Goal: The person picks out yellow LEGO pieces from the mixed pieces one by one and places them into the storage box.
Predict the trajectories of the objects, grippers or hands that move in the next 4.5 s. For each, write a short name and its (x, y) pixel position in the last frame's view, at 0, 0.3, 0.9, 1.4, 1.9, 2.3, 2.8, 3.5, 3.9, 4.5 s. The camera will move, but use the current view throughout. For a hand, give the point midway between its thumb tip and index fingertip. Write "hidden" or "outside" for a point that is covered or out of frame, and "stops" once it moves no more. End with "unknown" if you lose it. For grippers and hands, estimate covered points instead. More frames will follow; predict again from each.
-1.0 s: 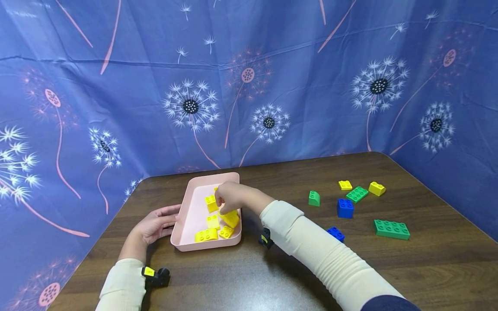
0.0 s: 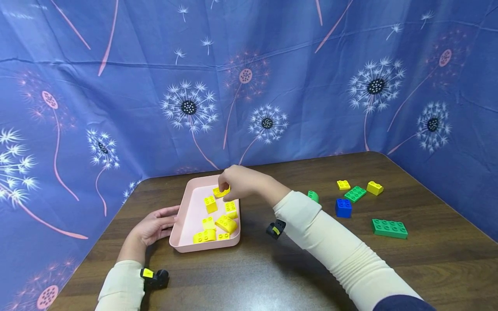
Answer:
small yellow sloped brick: (374, 187) (374, 187) (374, 187) (374, 187) (374, 187) (374, 187) (376, 188) (371, 183) (369, 179) (345, 174)
right hand: (227, 199) (243, 192) (286, 187) (319, 178) (345, 177) (359, 179) (373, 185) unknown

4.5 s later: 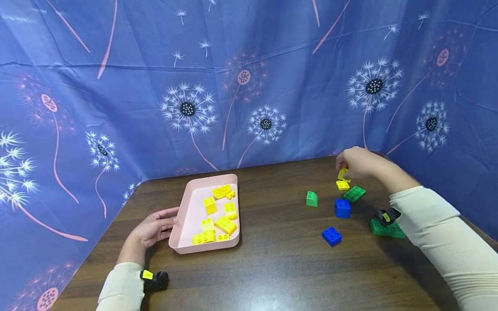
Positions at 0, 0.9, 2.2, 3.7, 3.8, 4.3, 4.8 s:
small yellow sloped brick: (343, 174) (304, 183) (234, 201) (212, 212) stops
right hand: (348, 176) (310, 185) (235, 203) (223, 207) (227, 205) (248, 195) (273, 192)

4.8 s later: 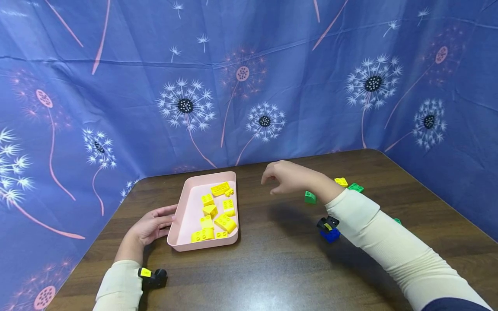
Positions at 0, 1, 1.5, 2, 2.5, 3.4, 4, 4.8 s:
flat yellow square brick: (341, 181) (341, 181) (341, 181) (340, 184) (339, 182) (315, 175) (273, 184) (228, 201)
right hand: (272, 190) (321, 178) (336, 179) (343, 187) (343, 186) (318, 179) (275, 190) (228, 206)

